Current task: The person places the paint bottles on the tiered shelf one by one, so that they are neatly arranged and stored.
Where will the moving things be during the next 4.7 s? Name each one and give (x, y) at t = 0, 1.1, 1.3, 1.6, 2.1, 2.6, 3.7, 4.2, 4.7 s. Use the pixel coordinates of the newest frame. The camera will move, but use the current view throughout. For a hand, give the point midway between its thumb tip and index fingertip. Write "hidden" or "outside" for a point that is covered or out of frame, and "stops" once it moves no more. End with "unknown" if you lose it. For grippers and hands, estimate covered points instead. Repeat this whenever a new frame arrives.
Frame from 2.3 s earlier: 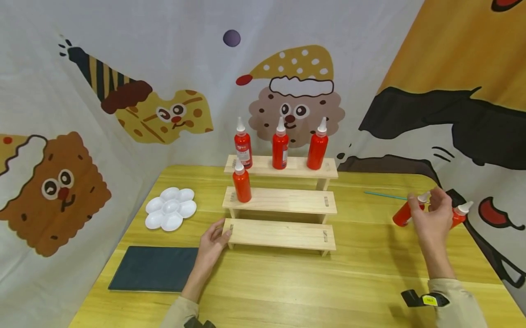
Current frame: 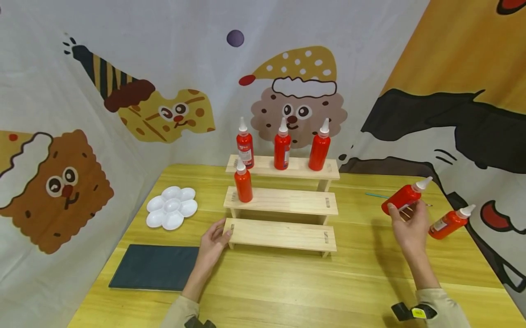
red paint bottle with white nozzle: (404, 198) (363, 192) (350, 193) (330, 194) (300, 189) (281, 184) stops
right hand: (401, 200) (359, 197) (346, 198) (327, 200) (298, 195) (279, 190) (322, 184) (369, 175) (421, 176)

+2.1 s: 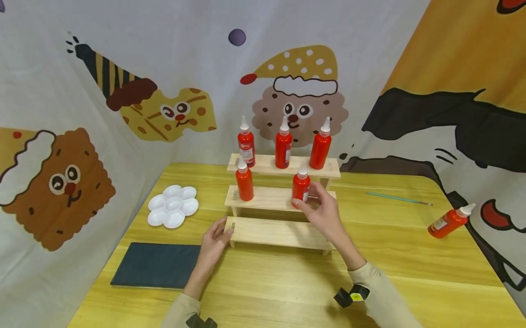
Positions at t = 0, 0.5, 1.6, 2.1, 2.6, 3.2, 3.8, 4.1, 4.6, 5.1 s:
red paint bottle with white nozzle: (301, 188) (282, 183) stops
right hand: (299, 194) (280, 188) (323, 182) (370, 174) (422, 175) (471, 195) (461, 211) (454, 215) (449, 223) (448, 219)

